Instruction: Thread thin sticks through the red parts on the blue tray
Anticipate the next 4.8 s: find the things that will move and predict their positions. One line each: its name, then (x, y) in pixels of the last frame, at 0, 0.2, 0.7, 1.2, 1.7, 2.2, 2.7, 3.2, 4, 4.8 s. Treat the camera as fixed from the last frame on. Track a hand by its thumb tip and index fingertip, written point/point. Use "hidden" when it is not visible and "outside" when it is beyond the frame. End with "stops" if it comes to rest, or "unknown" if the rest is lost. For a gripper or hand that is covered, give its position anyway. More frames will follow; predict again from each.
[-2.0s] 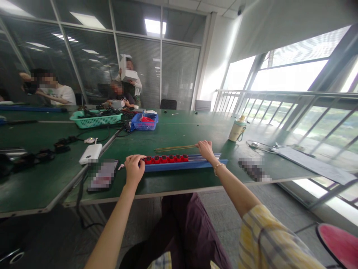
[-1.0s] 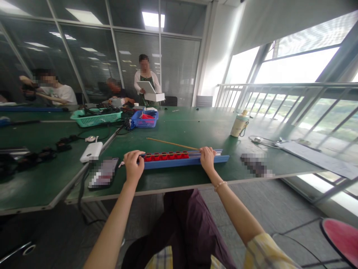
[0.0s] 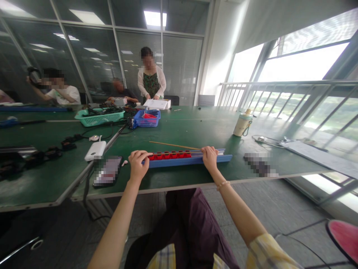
right hand: (204, 149)/(202, 152) (205, 148)/(202, 152) (203, 149)/(201, 153) (207, 148)/(204, 150) (205, 148)/(202, 151) (205, 149)/(203, 151) (204, 149)/(202, 151) (202, 148)/(200, 150) (202, 149)/(202, 150) (214, 146)/(213, 147)

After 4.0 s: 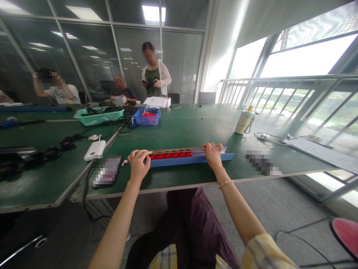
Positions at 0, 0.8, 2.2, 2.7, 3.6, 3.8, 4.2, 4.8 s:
right hand: (203, 147)/(203, 148) (216, 145)/(215, 146) (205, 147)/(204, 148) (205, 147)/(203, 147) (213, 146)/(211, 148) (212, 146)/(210, 150) (212, 145)/(210, 147) (211, 146)/(209, 147)

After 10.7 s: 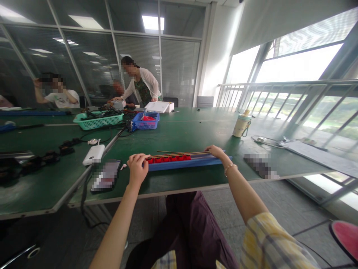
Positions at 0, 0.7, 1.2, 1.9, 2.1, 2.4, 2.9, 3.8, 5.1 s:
right hand: (208, 151)/(204, 153) (208, 145)/(207, 147) (205, 152)/(206, 153) (208, 144)/(209, 150) (209, 143)/(209, 149) (207, 145)/(208, 151) (203, 148)/(205, 152) (203, 147)/(205, 154) (205, 143)/(202, 150)

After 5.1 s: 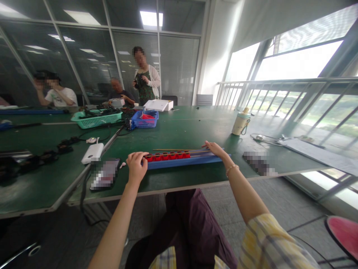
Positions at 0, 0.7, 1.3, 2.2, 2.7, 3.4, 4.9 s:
right hand: (204, 141)/(201, 148) (205, 151)/(202, 151) (209, 142)/(208, 147) (202, 147)/(205, 149) (201, 150)/(200, 151) stops

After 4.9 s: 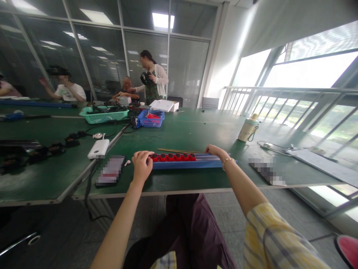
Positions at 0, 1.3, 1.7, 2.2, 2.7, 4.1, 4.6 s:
right hand: (208, 154)/(205, 155) (207, 155)/(206, 156) (204, 152)/(204, 153) (203, 148)/(205, 152) (202, 149)/(205, 151) (212, 154)/(209, 155) (213, 154)/(210, 155)

